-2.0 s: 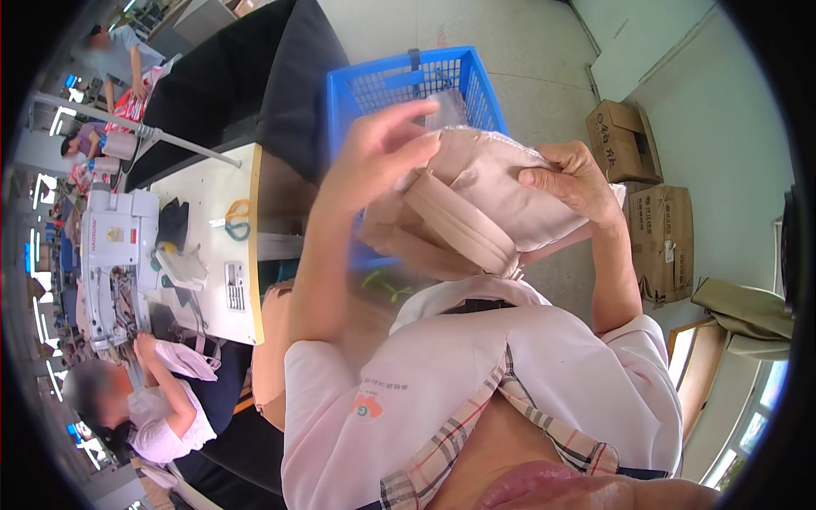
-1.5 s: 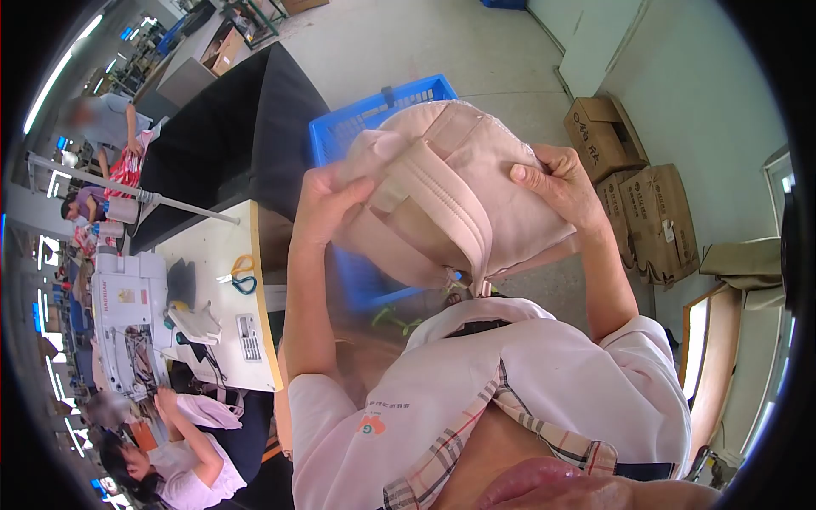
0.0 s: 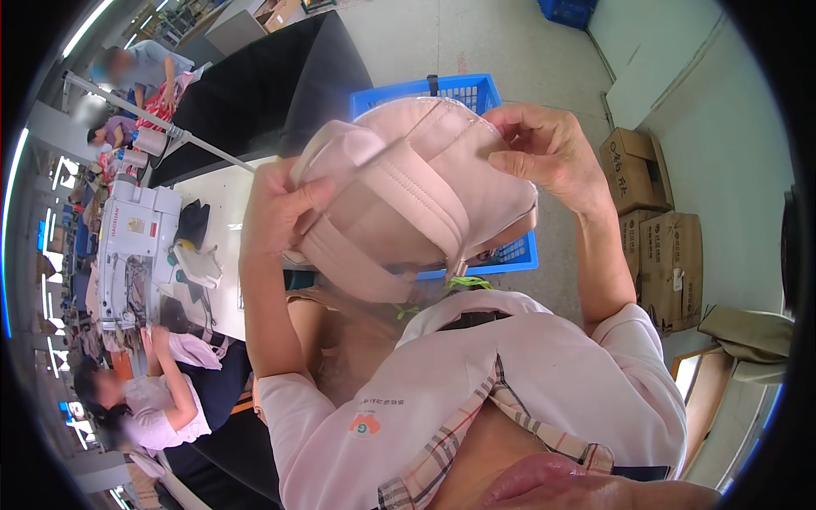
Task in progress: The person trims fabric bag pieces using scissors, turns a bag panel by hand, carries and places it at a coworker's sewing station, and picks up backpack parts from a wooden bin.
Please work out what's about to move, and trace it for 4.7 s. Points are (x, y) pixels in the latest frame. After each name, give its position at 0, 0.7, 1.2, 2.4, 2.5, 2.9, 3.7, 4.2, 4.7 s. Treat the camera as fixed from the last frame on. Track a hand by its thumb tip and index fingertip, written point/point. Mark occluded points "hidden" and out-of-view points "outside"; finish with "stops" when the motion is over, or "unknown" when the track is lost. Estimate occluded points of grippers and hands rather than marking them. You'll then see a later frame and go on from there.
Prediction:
beige backpack panel with straps and zipper: (414, 191) (407, 169) (443, 157) (664, 121) (661, 123) (643, 119) (631, 153) (629, 151) (647, 154)
left hand: (331, 182)/(335, 163) (344, 142)/(356, 128) (387, 124)/(391, 118) (647, 96)/(644, 122) (650, 109)/(644, 121) (640, 119)/(635, 118) (635, 135)/(628, 137) (632, 115)/(629, 108) (645, 129)/(640, 128)
right hand: (493, 160)/(483, 133) (493, 134)/(491, 127) (525, 127)/(524, 125) (670, 158)/(675, 140) (669, 163)/(671, 147) (648, 170)/(652, 160) (643, 129)/(653, 104) (673, 146)/(689, 165) (672, 137)/(674, 126)

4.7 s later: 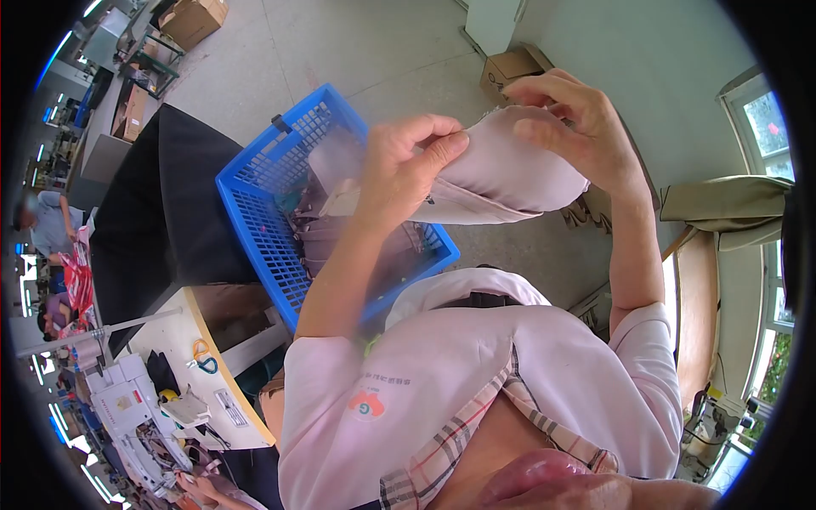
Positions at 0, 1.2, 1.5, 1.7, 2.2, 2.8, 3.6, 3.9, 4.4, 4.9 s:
beige backpack panel with straps and zipper: (482, 176) (428, 179) (431, 168) (468, 138) (568, 84) (586, 79) outside outside outside outside
left hand: (465, 139)/(460, 135) (389, 146)/(390, 137) (402, 117)/(399, 110) (425, 98)/(420, 94) (455, 68)/(464, 73) (515, 55)/(513, 55) outside outside outside outside
right hand: (517, 126)/(519, 97) (493, 103)/(487, 104) (488, 109)/(489, 109) (514, 88)/(514, 88) (621, 75)/(620, 63) (640, 81)/(642, 66) outside outside outside outside

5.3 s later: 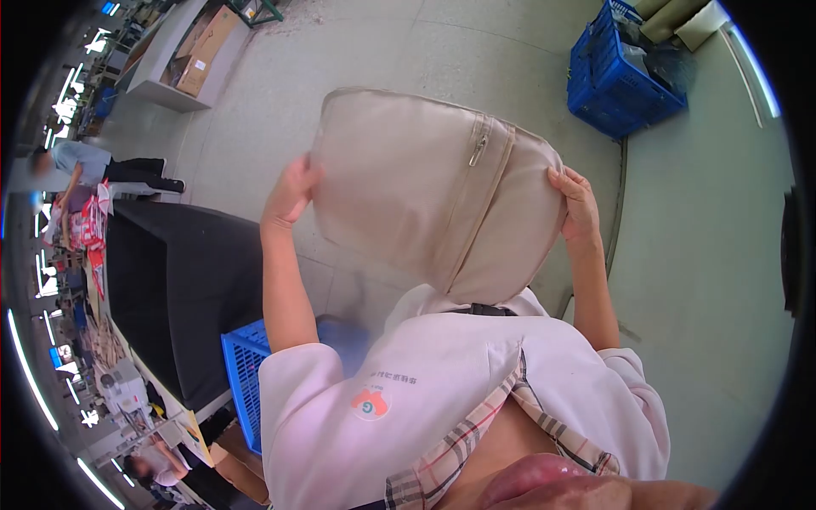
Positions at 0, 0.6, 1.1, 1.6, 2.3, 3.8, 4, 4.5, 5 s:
beige backpack panel with straps and zipper: (431, 194) outside outside outside outside outside hidden hidden hidden
left hand: (325, 165)/(335, 153) outside outside outside outside outside outside unknown
right hand: (552, 170)/(544, 169) outside outside outside outside unknown

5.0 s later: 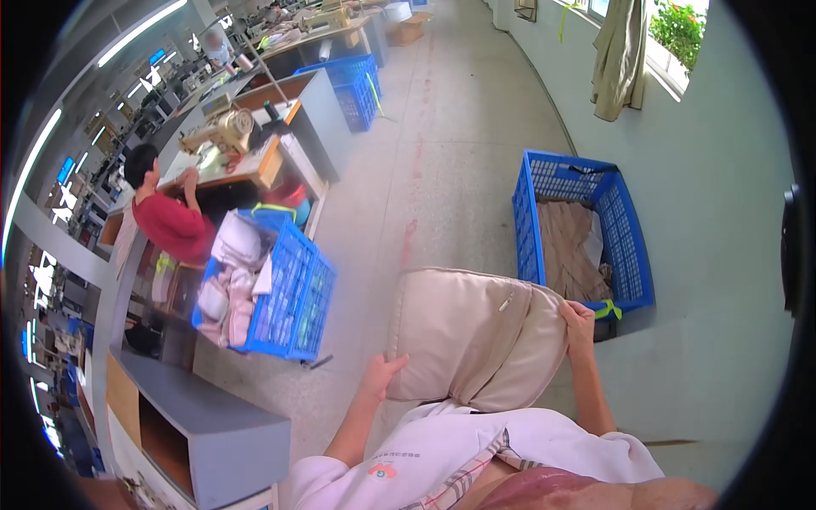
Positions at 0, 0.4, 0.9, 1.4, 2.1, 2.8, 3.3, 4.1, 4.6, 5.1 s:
beige backpack panel with straps and zipper: (476, 337) (463, 171) (434, 76) (432, 33) (420, 4) outside outside outside outside outside
left hand: (409, 359)/(408, 354) (418, 186)/(416, 192) (409, 89)/(409, 98) (409, 38)/(407, 43) (397, 10)/(395, 13) (398, 1)/(395, 5) outside outside outside outside
right hand: (561, 303)/(557, 303) (520, 152)/(516, 156) (467, 57)/(467, 61) (458, 24)/(457, 27) outside outside outside outside outside outside

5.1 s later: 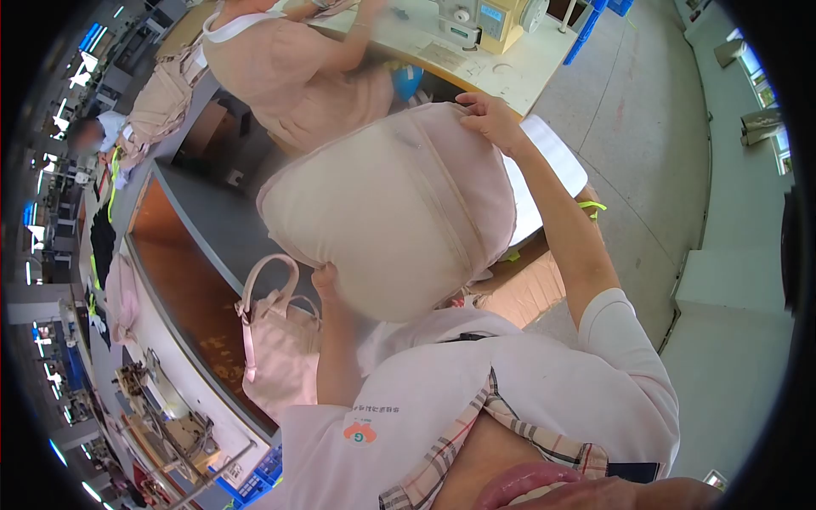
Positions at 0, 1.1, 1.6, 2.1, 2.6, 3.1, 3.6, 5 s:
beige backpack panel with straps and zipper: (389, 210) (395, 113) (402, 119) (396, 113) (397, 113) (393, 113) (394, 116) (441, 142)
left hand: (329, 267)/(341, 238) (368, 130)/(372, 126) unknown
right hand: (462, 121)/(456, 105) (424, 66)/(414, 55) (437, 57)/(428, 47) (425, 64)/(414, 55) (429, 58)/(423, 52) (438, 105)/(469, 111) (449, 102)/(450, 105) (527, 168)/(518, 163)

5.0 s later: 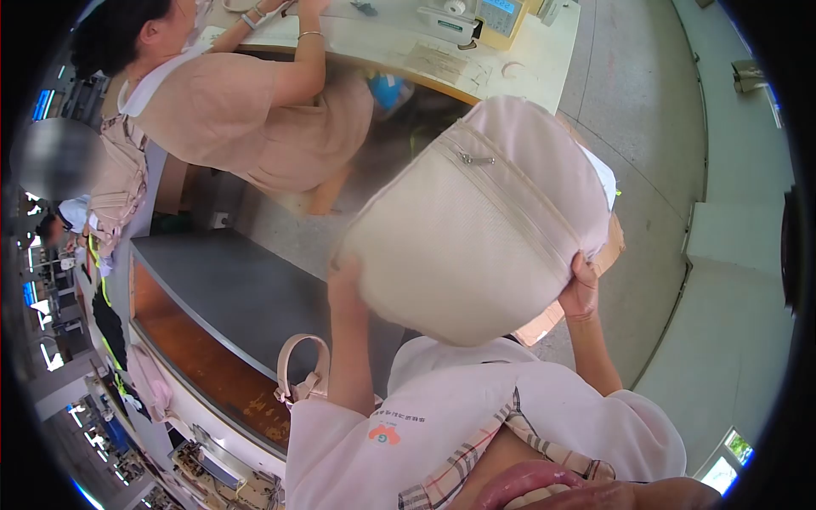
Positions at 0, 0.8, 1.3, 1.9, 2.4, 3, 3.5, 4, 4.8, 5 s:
beige backpack panel with straps and zipper: (474, 223) (551, 217) stops
left hand: (350, 254)/(352, 235) (490, 215)/(486, 211) (485, 229)/(486, 232) (458, 306)/(455, 310) unknown
right hand: (581, 256)/(565, 234) (596, 242)/(604, 241) (586, 241)/(604, 245) (604, 309)/(614, 304) (561, 424)/(561, 420) (579, 424)/(582, 419) (618, 415)/(618, 411) (664, 361)/(663, 357) (725, 183)/(723, 181) (716, 135)/(713, 134)

